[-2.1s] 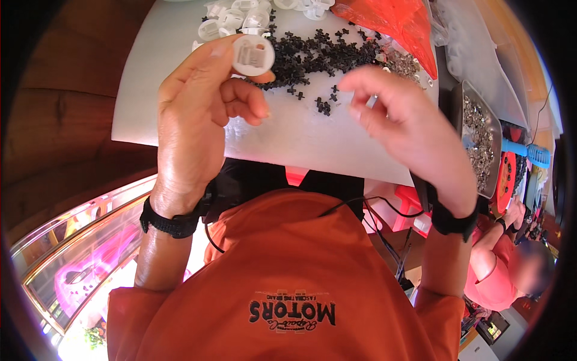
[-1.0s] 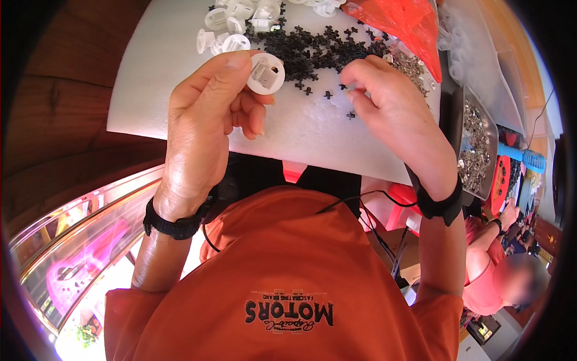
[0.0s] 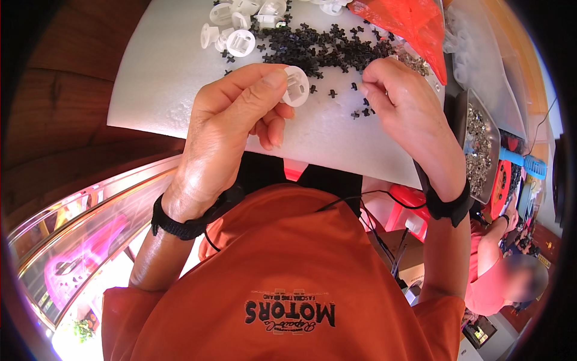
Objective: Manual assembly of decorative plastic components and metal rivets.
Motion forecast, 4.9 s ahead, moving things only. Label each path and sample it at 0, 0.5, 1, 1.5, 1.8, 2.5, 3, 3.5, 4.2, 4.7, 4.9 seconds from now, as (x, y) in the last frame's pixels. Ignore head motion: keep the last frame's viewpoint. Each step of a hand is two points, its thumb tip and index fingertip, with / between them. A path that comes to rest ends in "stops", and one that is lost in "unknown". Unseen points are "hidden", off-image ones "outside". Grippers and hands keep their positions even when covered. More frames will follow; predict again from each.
round white plastic housing: (294, 86) (289, 88) (313, 110) (321, 115) (327, 117) (344, 133) (350, 128) (354, 122) (352, 134) (360, 131) (358, 134)
small black cross-shaped piece: hidden hidden (321, 102) (330, 108) (336, 111) (350, 119) (352, 117) (354, 115) (350, 127) hidden hidden
left hand: (269, 73)/(291, 75) (268, 77)/(287, 78) (294, 74)/(311, 117) (312, 72)/(321, 124) (318, 71)/(322, 127) (340, 91)/(339, 140) (342, 84)/(344, 130) (351, 102)/(362, 108) (341, 130)/(359, 129) (355, 121)/(368, 124) (358, 126)/(366, 132)
right hand: (371, 88)/(376, 81) (358, 83)/(359, 79) (338, 102)/(342, 101) (343, 101)/(351, 107) (348, 113)/(353, 112) (360, 111)/(357, 111) (360, 108)/(356, 106) (372, 121)/(379, 131) (365, 132)/(376, 143) (375, 128)/(380, 138) (371, 130)/(375, 138)

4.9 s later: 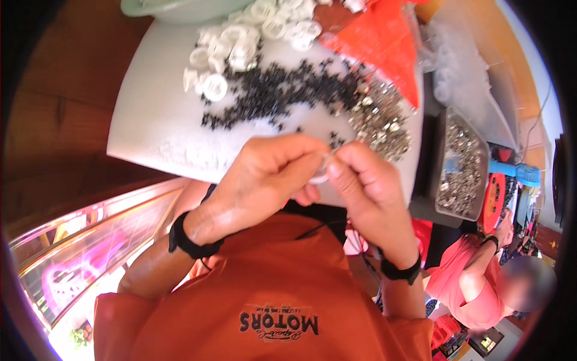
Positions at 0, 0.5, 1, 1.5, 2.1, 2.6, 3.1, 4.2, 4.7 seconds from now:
round white plastic housing: (321, 169) (398, 138) hidden hidden hidden hidden hidden hidden hidden
round white plastic housing: (309, 30) (309, 30) (309, 30) (313, 37) (314, 50) (284, 95) (294, 126) (301, 136) (304, 139)
left hand: (320, 162)/(331, 166) (314, 145)/(331, 146) (294, 158)/(311, 164) (277, 152)/(299, 154) (262, 117)/(289, 123) (255, 98)/(284, 96) (269, 127)/(304, 104) (283, 121)/(305, 120) (289, 128)/(307, 123)
right hand: (331, 165)/(338, 172) (418, 141)/(413, 147) (404, 69)/(402, 41) (316, 43)/(324, 29) (322, 44)/(317, 37) (299, 91)/(299, 82) (308, 124)/(314, 147) (372, 152)/(375, 151) (362, 165)/(367, 163)

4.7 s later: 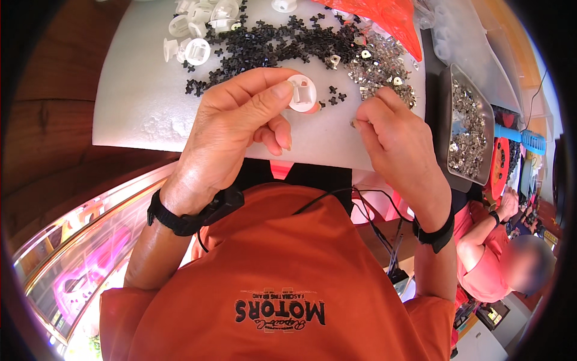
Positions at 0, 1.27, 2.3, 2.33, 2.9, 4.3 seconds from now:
round white plastic housing: (300, 93) (318, 109) (332, 100) (334, 101) (257, 63) (259, 89)
small silver metal piece: (353, 124) (323, 101) hidden hidden hidden hidden
left hand: (281, 83)/(302, 78) (299, 84)/(318, 96) (322, 108)/(322, 91) (325, 109)/(324, 90) (218, 40)/(264, 46) (222, 67)/(270, 76)
right hand: (366, 124)/(371, 121) (342, 129)/(333, 111) (328, 119)/(326, 119) (330, 118)/(328, 118) (374, 113)/(366, 101) (338, 115)/(338, 110)

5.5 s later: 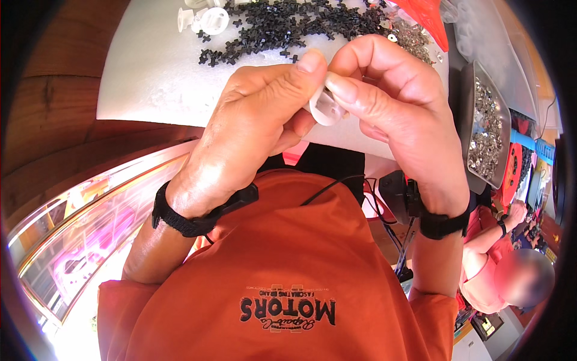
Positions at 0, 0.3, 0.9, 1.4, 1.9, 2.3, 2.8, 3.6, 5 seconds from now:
round white plastic housing: (327, 104) (328, 110) (335, 109) (333, 123) (342, 123) (426, 101) hidden hidden hidden
small black cross-shaped piece: (328, 91) (329, 95) (333, 100) (331, 115) hidden hidden hidden hidden hidden
round white plastic housing: hidden hidden hidden hidden outside outside outside outside (285, 170)
left hand: (319, 43)/(333, 114) (319, 50)/(334, 123) (324, 83)/(343, 86) (318, 122)/(343, 112) (338, 115)/(349, 115) (354, 119)/(357, 87) (324, 117)/(336, 109) (287, 102)/(303, 80) (265, 163)/(296, 148)
right hand: (334, 85)/(336, 79) (333, 90)/(337, 89) (354, 105)/(358, 120) (348, 118)/(355, 130) (356, 118)/(363, 130) (446, 105)/(445, 116) (452, 3)/outside outside (418, 101)/(410, 90)

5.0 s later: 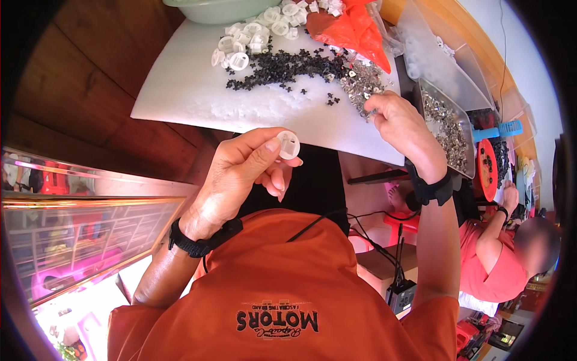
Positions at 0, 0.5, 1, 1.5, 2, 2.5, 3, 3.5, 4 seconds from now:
round white plastic housing: (288, 144) (297, 151) (294, 148) (284, 142) (287, 138) (286, 134) (292, 125) (303, 121) (309, 116)
small silver metal piece: hidden hidden hidden hidden hidden (350, 125) (352, 127) (323, 118) (309, 120)
left hand: (274, 139)/(293, 139) (286, 145)/(301, 144) (285, 142)/(300, 141) (274, 136)/(291, 137) (275, 134)/(291, 132) (273, 128)/(289, 127) (277, 120)/(294, 118) (288, 114)/(304, 117) (293, 108)/(308, 114)
right hand: (379, 115)/(373, 110) (381, 121)/(376, 115) (369, 118)/(363, 111) (364, 119)/(366, 116) (356, 124)/(357, 124) (357, 127)/(360, 126) (359, 129)/(362, 128) (332, 127)/(336, 121) (324, 133)/(316, 124)

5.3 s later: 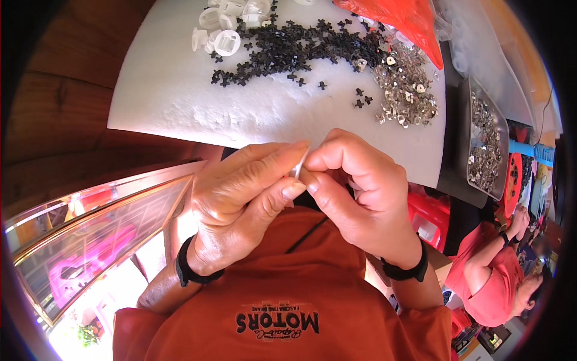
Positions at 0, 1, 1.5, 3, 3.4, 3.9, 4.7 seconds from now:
round white plastic housing: (300, 164) (276, 144) (281, 142) (305, 136) (312, 145) (309, 150) (309, 150)
small black cross-shaped piece: hidden hidden (335, 85) (342, 98) (325, 128) (313, 131) (304, 134)
left hand: (294, 185)/(301, 147) (265, 145)/(280, 127) (265, 136)/(284, 126) (277, 122)/(313, 128) (277, 119)/(316, 153) (275, 125)/(313, 154) (275, 117)/(308, 156)
right hand: (312, 173)/(311, 174) (346, 86)/(346, 81) (349, 78)/(355, 73) (349, 86)/(346, 96) (337, 111)/(328, 116) (323, 124)/(320, 129) (318, 132)/(320, 130)

